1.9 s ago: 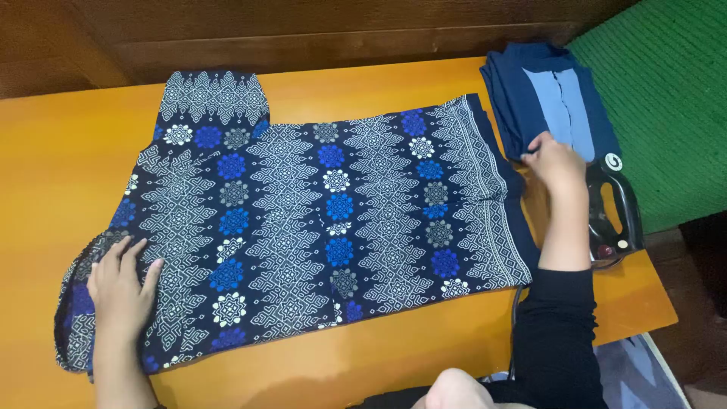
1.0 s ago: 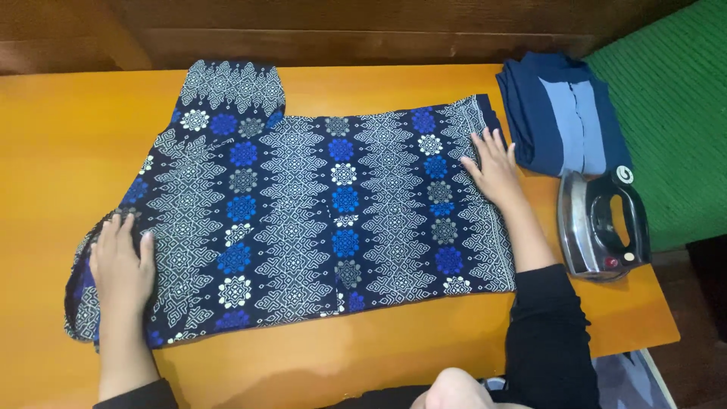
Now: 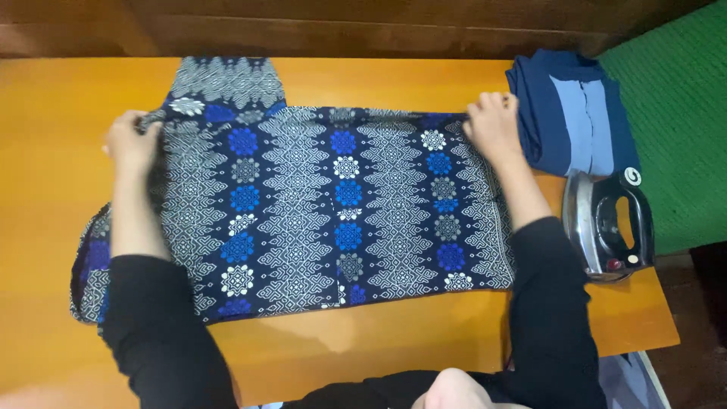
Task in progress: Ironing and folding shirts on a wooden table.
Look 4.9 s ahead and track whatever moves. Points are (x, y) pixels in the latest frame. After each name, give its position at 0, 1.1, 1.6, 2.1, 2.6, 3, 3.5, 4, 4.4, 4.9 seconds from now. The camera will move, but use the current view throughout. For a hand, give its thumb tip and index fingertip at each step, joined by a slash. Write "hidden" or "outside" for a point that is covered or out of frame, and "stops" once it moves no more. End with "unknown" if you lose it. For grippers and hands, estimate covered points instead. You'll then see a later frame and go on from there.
navy patterned batik shirt: (307, 207) (310, 252) (307, 250) (308, 252) (313, 254) stops
black and silver clothes iron: (608, 225) (608, 225) (608, 225) (608, 225) (608, 225) (608, 225) (601, 234) (672, 281) (532, 250) (526, 235)
left hand: (157, 126)/(146, 119) (123, 272)/(121, 262) (125, 254)/(127, 244) (172, 235)/(154, 239) (135, 304)/(131, 309) (151, 257)/(139, 251) (190, 280)/(181, 257) (185, 334)/(193, 322) (183, 243)/(187, 231) (208, 238)/(186, 213)
right hand: (469, 120)/(474, 112) (539, 220)/(540, 215) (526, 253)/(520, 246) (524, 232)/(525, 225) (611, 213)/(644, 198) (538, 212)/(545, 200) (623, 221)/(644, 230) (692, 279)/(722, 302) (557, 254)/(587, 210) (535, 223)/(540, 194)

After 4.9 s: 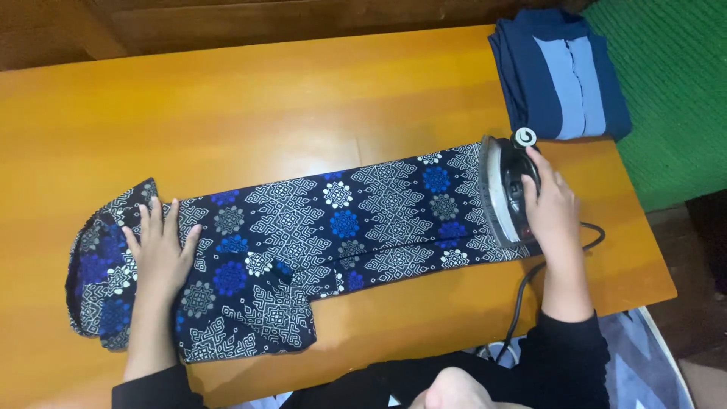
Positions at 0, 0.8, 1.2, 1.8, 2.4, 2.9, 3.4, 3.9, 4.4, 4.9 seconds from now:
black and silver clothes iron: (517, 193) (500, 209) (497, 194) (486, 195) (478, 205) (502, 181) (528, 171) (408, 227) (362, 208) (480, 183)
right hand: (527, 181)/(531, 150) (523, 211)/(516, 183) (510, 188)/(515, 152) (502, 196)/(503, 163) (494, 205)/(493, 176) (518, 167)/(534, 150) (543, 172)/(562, 150) (430, 225)/(419, 200) (369, 199)/(358, 170) (493, 177)/(499, 133)

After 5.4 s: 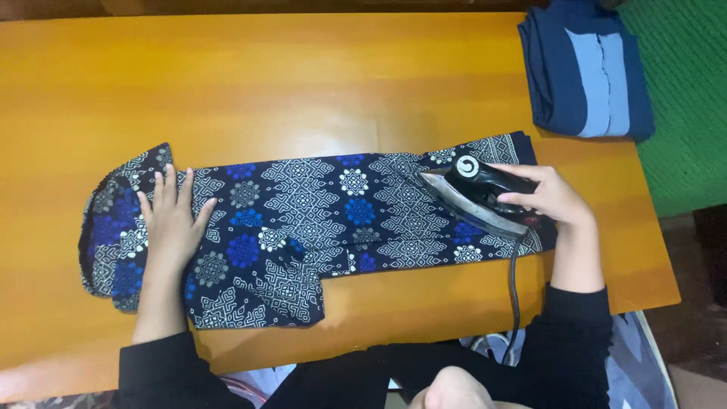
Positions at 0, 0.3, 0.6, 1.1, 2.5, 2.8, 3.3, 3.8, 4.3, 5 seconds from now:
black and silver clothes iron: (479, 195) (482, 179) (504, 171) (449, 196) (350, 184) (323, 191) (259, 195) (319, 195) (416, 180) (513, 178)
left hand: (213, 199)/(190, 172) (212, 198)/(188, 171) (213, 198)/(189, 171) (214, 200)/(189, 171) (214, 197)/(188, 169) (214, 198)/(189, 172) (197, 196)/(191, 170) stops
right hand: (499, 200)/(493, 166) (496, 172)/(502, 143) (513, 161)/(532, 137) (474, 199)/(471, 173) (358, 183)/(344, 154) (327, 193)/(308, 165) (254, 195)/(236, 165) (320, 189)/(300, 156) (429, 175)/(426, 138) (535, 165)/(551, 133)

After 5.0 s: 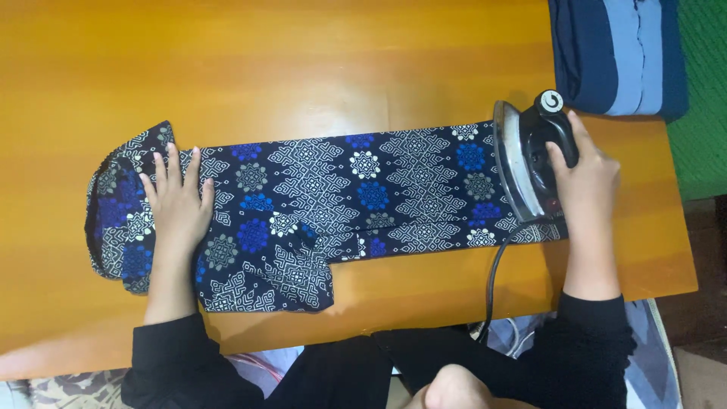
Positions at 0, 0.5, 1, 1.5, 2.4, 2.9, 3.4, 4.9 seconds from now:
navy patterned batik shirt: (332, 200) (332, 200) (332, 200) (334, 199) (354, 192) (350, 196) (323, 198) (323, 198)
black and silver clothes iron: (532, 161) (623, 166) (645, 208) (648, 206) (648, 206) (649, 211) hidden (286, 174)
left hand: (208, 181)/(194, 152) (210, 182)/(195, 152) (208, 182)/(195, 152) (118, 186)/(96, 183) (192, 193)/(162, 176) (177, 193)/(154, 180) (212, 225)/(198, 246) (205, 221)/(198, 229)
right hand: (556, 149)/(575, 115) (646, 171)/(685, 146) (672, 197)/(714, 185) (558, 167)/(579, 180) (664, 141)/(692, 129) (702, 177)/(713, 194) unknown

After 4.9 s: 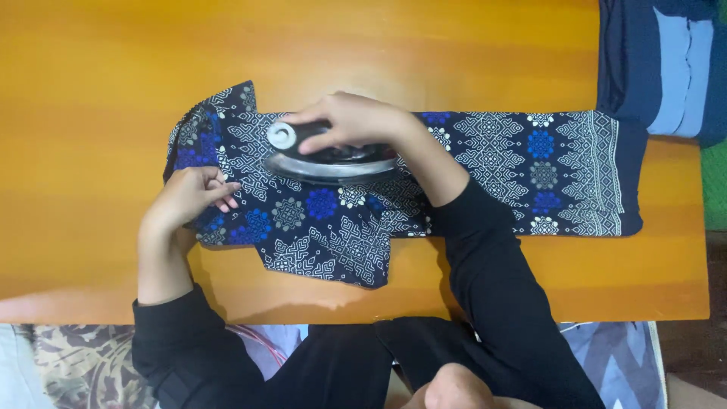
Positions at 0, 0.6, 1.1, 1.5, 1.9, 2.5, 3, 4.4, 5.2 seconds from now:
navy patterned batik shirt: (398, 180) (398, 180) (398, 180) (398, 180) (398, 180) (404, 178) (415, 179) (398, 174) (387, 174)
black and silver clothes iron: (332, 153) (293, 150) (399, 154) (517, 157) (574, 161) (574, 162) (571, 161) stops
left hand: (238, 191)/(229, 199) (225, 187)/(219, 197) (221, 181)/(215, 195) (220, 183)/(216, 196) (228, 197)/(212, 220) (278, 269)/(279, 246) (330, 186)/(337, 172) (410, 218)/(422, 188) (238, 112)/(251, 99)
right hand: (300, 151)/(284, 124) (259, 143)/(246, 113) (379, 142)/(370, 111) (521, 145)/(514, 108) (581, 140)/(587, 106) (580, 140)/(585, 107) stops

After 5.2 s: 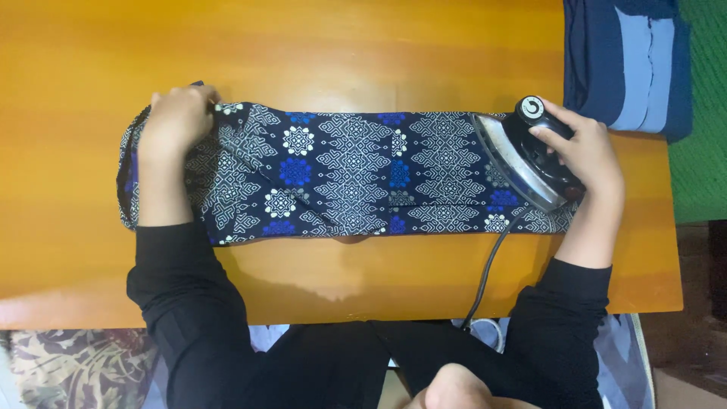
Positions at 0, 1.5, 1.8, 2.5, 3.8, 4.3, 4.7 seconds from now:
black and silver clothes iron: (528, 156) (531, 156) (529, 155) (532, 156) (435, 164) (408, 151) (389, 147)
left hand: (203, 116)/(217, 102) (327, 231)/(332, 210) (337, 225)/(343, 213) (227, 79)/(212, 74) (188, 69)/(184, 76) (180, 64)/(178, 69) (179, 62)/(177, 67)
right hand: (534, 134)/(541, 103) (538, 134)/(544, 103) (536, 135)/(543, 102) (537, 134)/(544, 103) (443, 164)/(442, 118) (398, 132)/(402, 103) (377, 134)/(375, 104)

